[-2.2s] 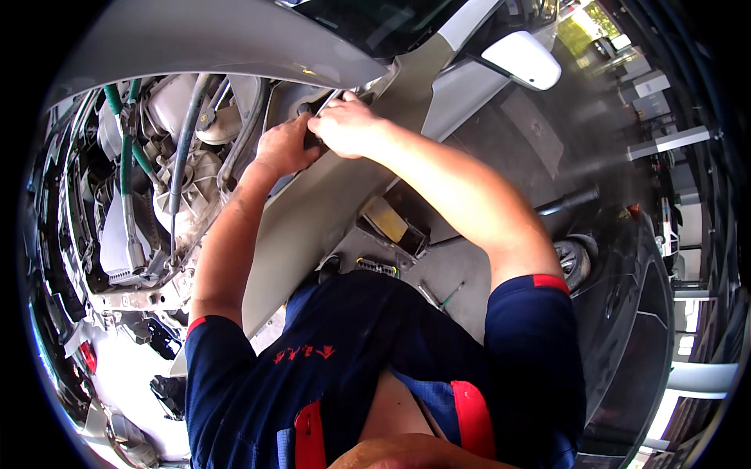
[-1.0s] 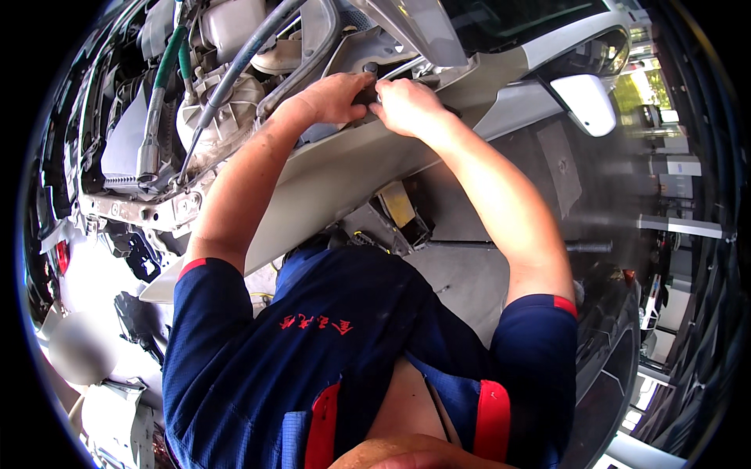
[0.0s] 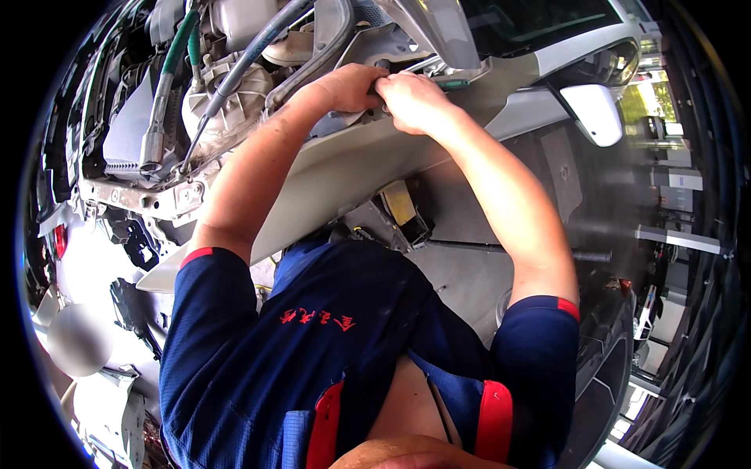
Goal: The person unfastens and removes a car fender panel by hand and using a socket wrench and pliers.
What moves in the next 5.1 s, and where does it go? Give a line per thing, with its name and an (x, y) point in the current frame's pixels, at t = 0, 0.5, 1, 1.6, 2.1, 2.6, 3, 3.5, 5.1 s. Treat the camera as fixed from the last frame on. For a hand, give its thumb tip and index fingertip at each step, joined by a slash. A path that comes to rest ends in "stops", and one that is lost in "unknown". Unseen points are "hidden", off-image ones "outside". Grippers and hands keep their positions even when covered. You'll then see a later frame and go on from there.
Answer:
ratchet socket wrench with green handle: (384, 98) (384, 102) (387, 103) (383, 105) (386, 104) (387, 96) (385, 101) (391, 99) (429, 231)
left hand: (376, 102)/(390, 77) (376, 101)/(388, 76) (377, 99)/(388, 76) (376, 101)/(387, 75) (375, 102)/(385, 73) (376, 108)/(382, 81) (376, 107)/(380, 80) (379, 108)/(380, 85) (377, 149)/(401, 105)
right hand: (387, 103)/(392, 92) (388, 102)/(392, 90) (389, 102)/(394, 89) (395, 103)/(394, 95) (399, 103)/(396, 95) (397, 105)/(399, 98) (400, 105)/(394, 100) (394, 107)/(400, 101) (425, 221)/(425, 219)

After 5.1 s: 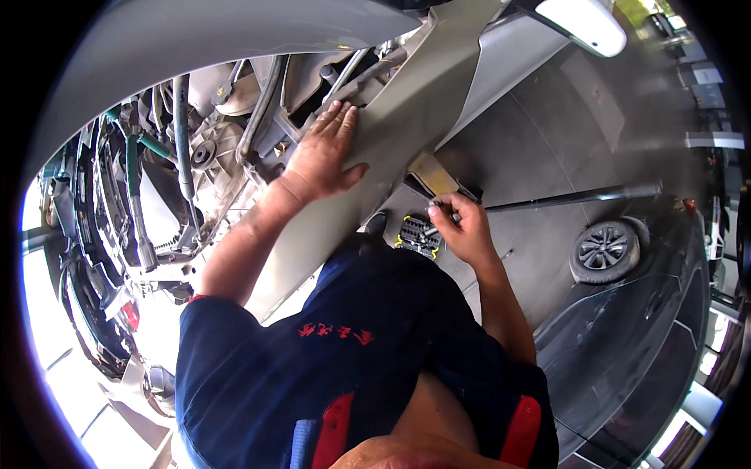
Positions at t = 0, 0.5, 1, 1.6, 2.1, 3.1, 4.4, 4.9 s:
ratchet socket wrench with green handle: (441, 218) (460, 224) (476, 283) (417, 343) (393, 356) (443, 365) (494, 336) (476, 345)
left hand: (357, 155)/(357, 104) (366, 150)/(364, 96) (366, 126)/(364, 86) (349, 84)/(337, 57) (344, 53)/(333, 34) (364, 124)/(352, 86) (464, 15)/outside outside
right hand: (432, 209)/(434, 206) (456, 213)/(458, 211) (481, 277)/(483, 275) (424, 344)/(423, 346) (402, 354)/(403, 355) (445, 348)/(446, 346) (498, 313)/(496, 312) (477, 323)/(474, 324)

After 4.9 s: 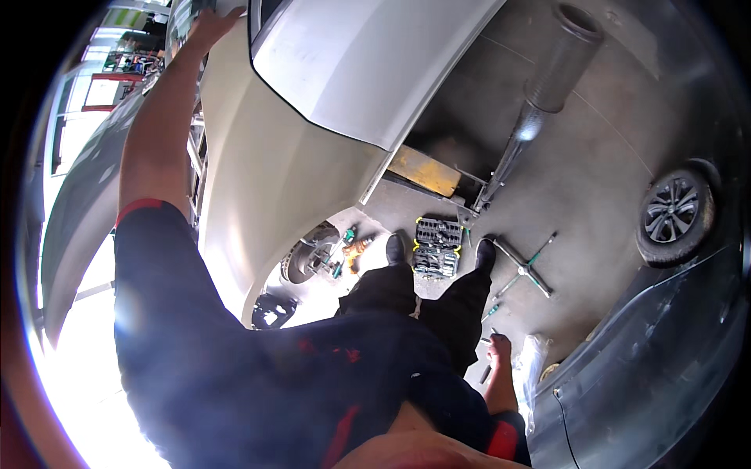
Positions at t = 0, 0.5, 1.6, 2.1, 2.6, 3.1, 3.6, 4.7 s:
ratchet socket wrench with green handle: (488, 362) (506, 362) (525, 346) (546, 274) (423, 248) (278, 354) (250, 368) (234, 319)
left hand: (237, 9)/(208, 10) (243, 13)/(214, 17) (361, 195)/(365, 177) (378, 379)/(377, 379) (386, 391)/(391, 388) (360, 405)/(365, 402) (315, 418)/(320, 415) (222, 377)/(225, 376)
right hand: (491, 336)/(489, 337) (512, 334)/(511, 334) (525, 322)/(525, 323) (545, 261)/(545, 263) (378, 237)/(381, 236) (270, 356)/(274, 352) (244, 368)/(249, 365) (230, 316)/(232, 315)

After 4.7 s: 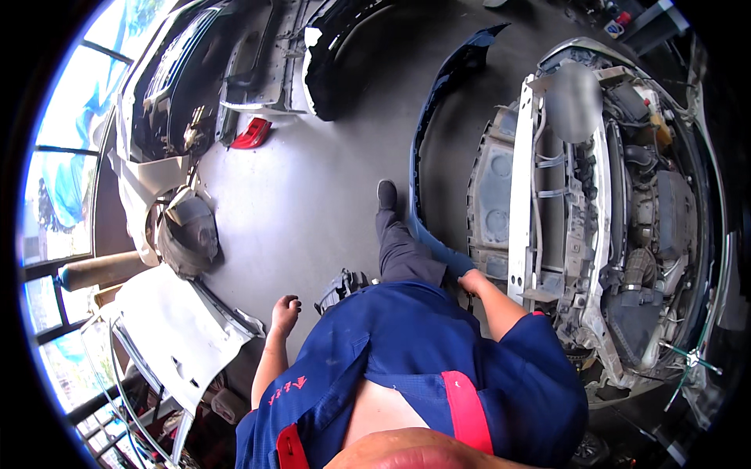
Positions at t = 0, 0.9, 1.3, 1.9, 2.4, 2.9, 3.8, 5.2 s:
ratchet socket wrench with green handle: (469, 299) (464, 110) (476, 57) (530, 20) (540, 35) (634, 56) (652, 93) (610, 22)
left hand: (295, 301)/(297, 298) (317, 56)/(313, 62) outside outside outside (580, 14)/(576, 13) (658, 82)/(656, 84) (657, 74)/(655, 75)
right hand: (457, 278)/(463, 283) (466, 98)/(461, 97) (476, 51)/(474, 53) (538, 23)/(537, 26) (539, 34)/(542, 37) (643, 63)/(641, 66) (653, 93)/(651, 97) (609, 22)/(607, 23)

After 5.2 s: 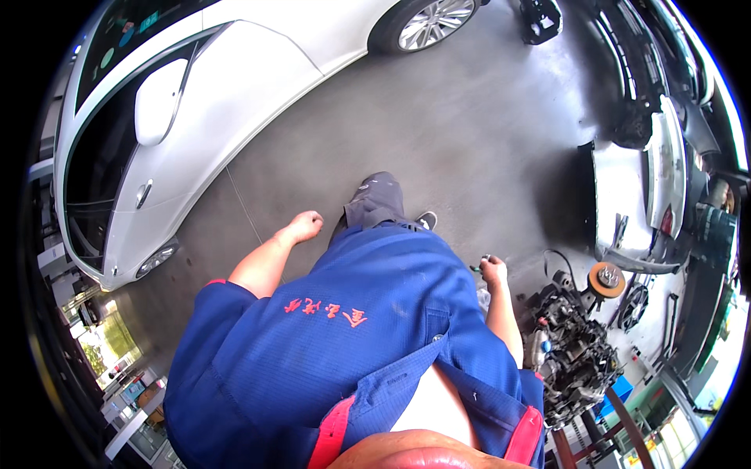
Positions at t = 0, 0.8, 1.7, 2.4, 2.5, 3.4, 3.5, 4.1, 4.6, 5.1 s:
left hand: (319, 222)/(322, 222) (553, 34)/(550, 36) (574, 4)/(571, 8) outside outside outside outside outside unknown
right hand: (483, 258)/(482, 258) (564, 207)/(557, 209) (646, 88)/(643, 89) outside outside unknown

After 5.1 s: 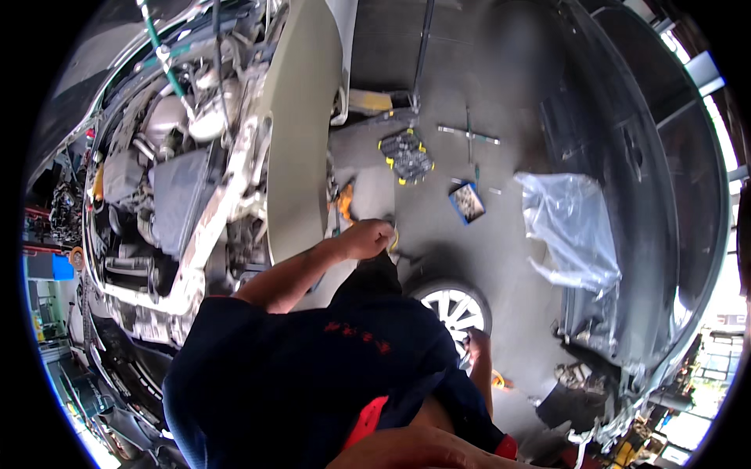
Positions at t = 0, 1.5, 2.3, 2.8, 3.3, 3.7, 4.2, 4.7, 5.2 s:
beige car fender panel: (300, 123) (293, 98) (299, 96) (302, 95) (302, 94) (302, 95) (305, 110) stops
left hand: (386, 235)/(389, 233) (273, 138)/(262, 145) (282, 117)/(281, 140) (283, 115)/(285, 137) (284, 115)/(286, 139) (284, 116)/(286, 139) (249, 184)/(254, 195) (259, 220)/(267, 224) (271, 232)/(268, 222)
right hand: (466, 327)/(463, 331) (485, 134)/(487, 136) (453, 110)/(456, 113) (449, 104)/(452, 107) (446, 103)/(450, 107) (443, 103)/(446, 107) (438, 106)/(441, 110) (428, 104)/(432, 108) (432, 109)/(435, 113)

